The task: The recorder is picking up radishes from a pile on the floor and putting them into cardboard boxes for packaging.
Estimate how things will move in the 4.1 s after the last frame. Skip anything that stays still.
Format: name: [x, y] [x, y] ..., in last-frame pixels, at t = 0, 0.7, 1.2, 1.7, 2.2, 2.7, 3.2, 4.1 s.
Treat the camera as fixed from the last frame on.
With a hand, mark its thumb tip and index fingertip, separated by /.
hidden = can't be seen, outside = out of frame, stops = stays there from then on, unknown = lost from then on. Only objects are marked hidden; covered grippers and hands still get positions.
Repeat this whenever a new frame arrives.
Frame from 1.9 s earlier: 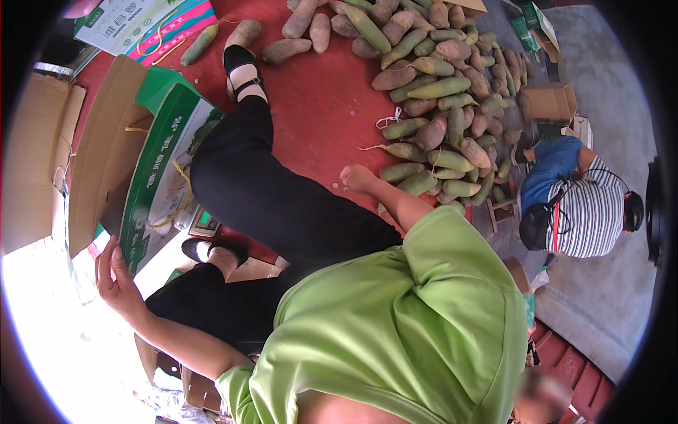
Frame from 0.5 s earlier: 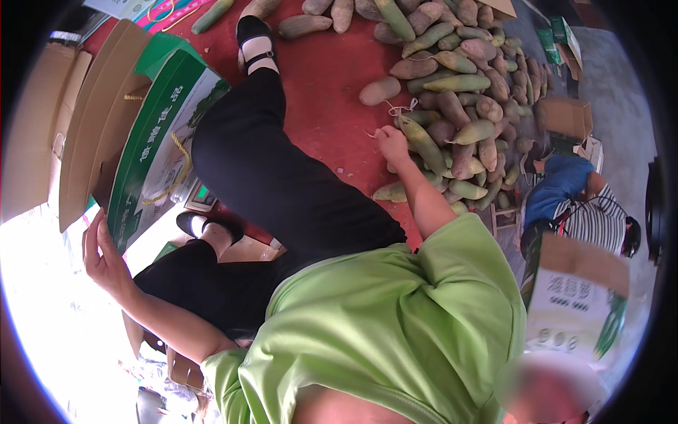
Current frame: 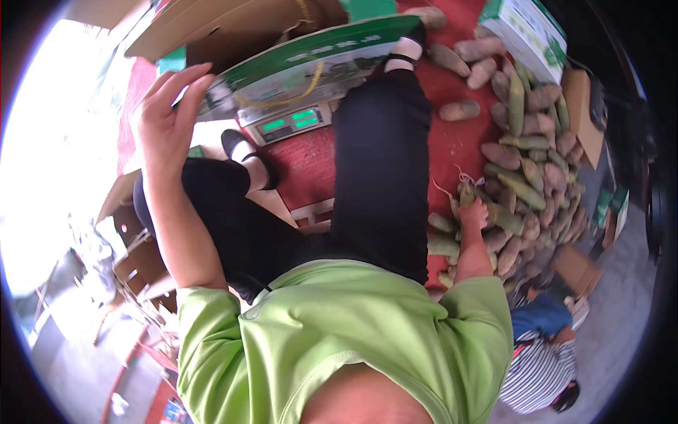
green and white cardboard box: [275, 58] [261, 47] [264, 42] [263, 44] [280, 47] [261, 56] [289, 58] [277, 50]
green radish: [469, 201] [449, 200] [493, 92] outside [274, 39] stops
left hand: [205, 80]/[204, 68] [227, 100]/[218, 94] [227, 110]/[220, 96] [223, 103]/[215, 93] [204, 86]/[206, 70] [183, 80]/[189, 66] [185, 77]/[188, 64] [197, 71]/[196, 60]
right hand: [462, 208]/[477, 199] [446, 210]/[455, 193] [493, 103]/[512, 83] outside [473, 30]/[475, 13] [446, 182]/[449, 181] [432, 203]/[437, 195] [450, 196]/[449, 204]

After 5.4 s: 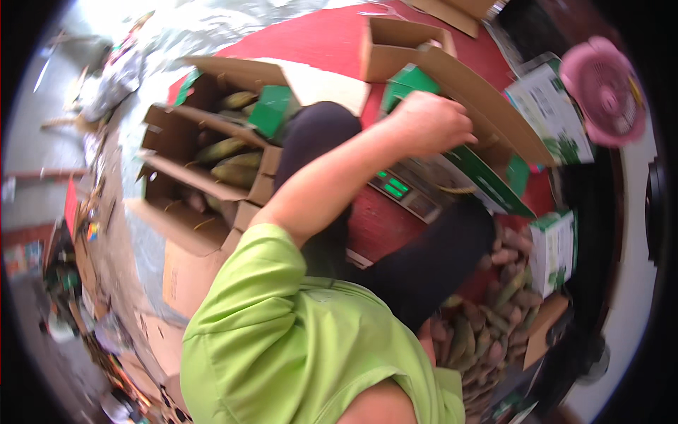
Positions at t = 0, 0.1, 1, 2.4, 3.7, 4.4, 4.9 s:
green and white cardboard box: [461, 132] [467, 140] [447, 125] [467, 143] [462, 131] [460, 133] [458, 137]
cardboard box with brown end flaps: [191, 209] [191, 209] [191, 209] [191, 209] [193, 275] [157, 344] [157, 344]
left hand: [470, 143]/[460, 134] [465, 137]/[457, 131] [300, 116]/[307, 107] [155, 202]/[127, 195] [176, 286]/[176, 286] [169, 242]/[170, 239] [191, 188]/[177, 166]
right hand: [402, 250]/[400, 249] [409, 263]/[407, 261] [382, 278]/[378, 277] [532, 209]/[532, 199] [470, 146]/[478, 130] [464, 148]/[470, 135] [470, 155]/[477, 140]

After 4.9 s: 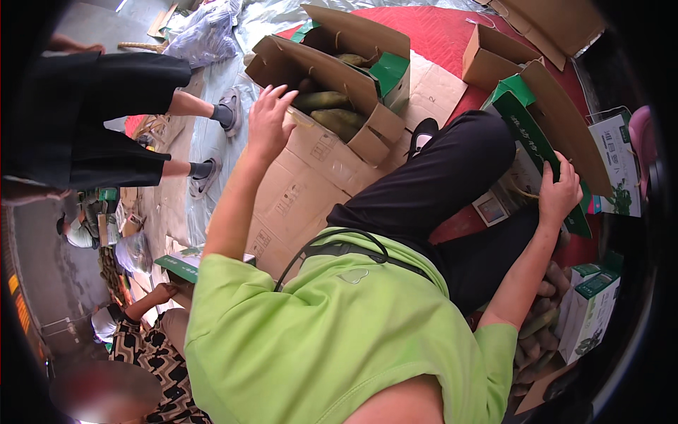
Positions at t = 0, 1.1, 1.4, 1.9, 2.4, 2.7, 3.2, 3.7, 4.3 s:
cardboard box with brown end flaps: [323, 101] [312, 93] [307, 97] [247, 179] [193, 230] stops
cardboard box with green end flaps: [358, 55] [358, 55] [358, 55] [358, 55] [358, 55] [344, 57] [347, 56] [316, 111] [296, 133]
left hand: [294, 117]/[290, 91] [278, 92]/[273, 96] [280, 108]/[280, 104] [228, 202]/[225, 190] [217, 158]/[213, 154] [316, 48]/[296, 60] [320, 69]/[319, 70] [283, 131]/[285, 120] [263, 158]/[262, 144]
right hand: [549, 163]/[557, 152] [365, 96]/[372, 84] [369, 96]/[371, 98] [304, 177]/[305, 181] [311, 132]/[316, 130] [378, 87]/[380, 75] [374, 96]/[372, 98] [329, 121]/[333, 105] [332, 130]/[342, 131]

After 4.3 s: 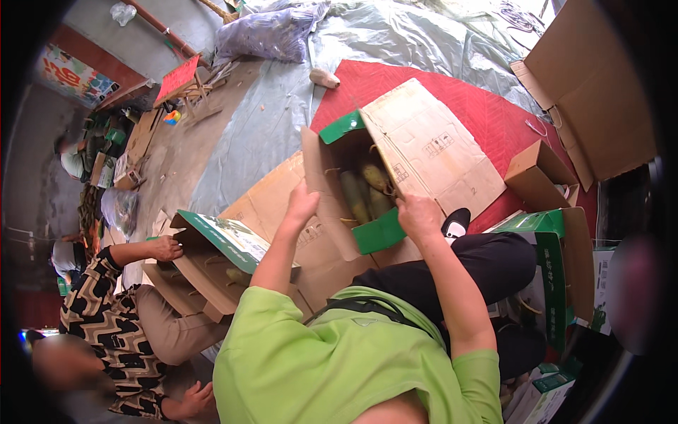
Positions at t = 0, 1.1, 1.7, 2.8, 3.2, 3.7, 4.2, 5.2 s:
cardboard box with green end flaps: [360, 185] [257, 248] [267, 252] [271, 240] stops
left hand: [314, 193]/[317, 177] [327, 227]/[323, 204] [283, 269]/[274, 248] [409, 260]/[404, 263] [435, 286]/[449, 255] [467, 285]/[480, 272] [489, 230]/[510, 215] [464, 293]/[473, 295]
right hand: [399, 201]/[405, 204] [478, 185]/[474, 170] [601, 285]/[602, 278] [581, 334]/[584, 328] [582, 337]/[584, 332] [581, 335]/[583, 329] [585, 352]/[589, 347] [440, 339]/[441, 339]

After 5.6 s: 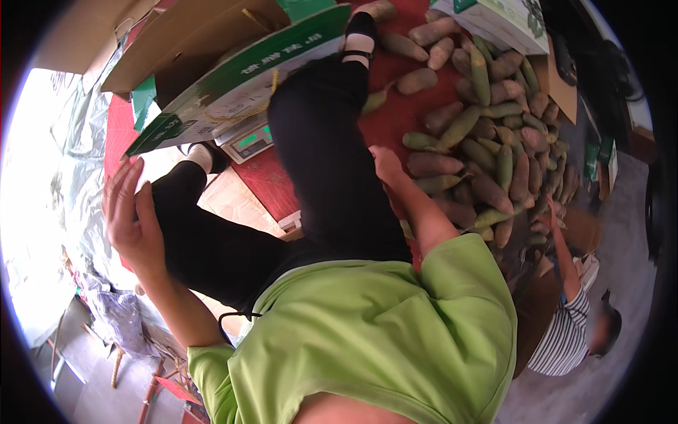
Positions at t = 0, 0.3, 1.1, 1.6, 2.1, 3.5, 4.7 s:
green and white cardboard box: [228, 74] [228, 74] [231, 77] [235, 70] [241, 46] [181, 326] hidden
left hand: [142, 184]/[139, 163] [181, 142]/[167, 109] [167, 137]/[157, 115] [161, 120]/[152, 108] [180, 112]/[186, 103] [187, 375]/[189, 376] [165, 270]/[164, 262]
right hand: [364, 162]/[366, 156] [370, 112]/[375, 113] unknown

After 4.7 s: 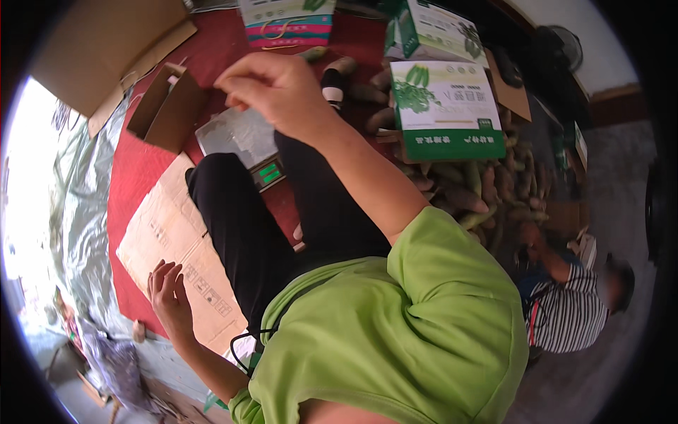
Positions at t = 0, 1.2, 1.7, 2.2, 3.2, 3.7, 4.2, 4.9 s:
green and white cardboard box: [445, 111] [446, 103] [417, 72] [259, 40] [285, 86] [292, 87] [273, 87] [246, 90]
green radish: hidden hidden hidden hidden [430, 191] [405, 206] [402, 211] [360, 21]
left hand: [177, 277]/[176, 269] [252, 162]/[256, 156] [256, 161]/[260, 156] [244, 154]/[246, 149] [199, 147]/[197, 131] [194, 151]/[194, 146] [202, 154]/[206, 145] [204, 150]/[211, 140]
right hand: [226, 84]/[221, 86] [453, 108]/[457, 108] [433, 47]/[434, 45] [290, 27]/[288, 17] [370, 128]/[367, 122] [412, 201]/[423, 199] [408, 201]/[414, 205] [371, 39]/[380, 6]

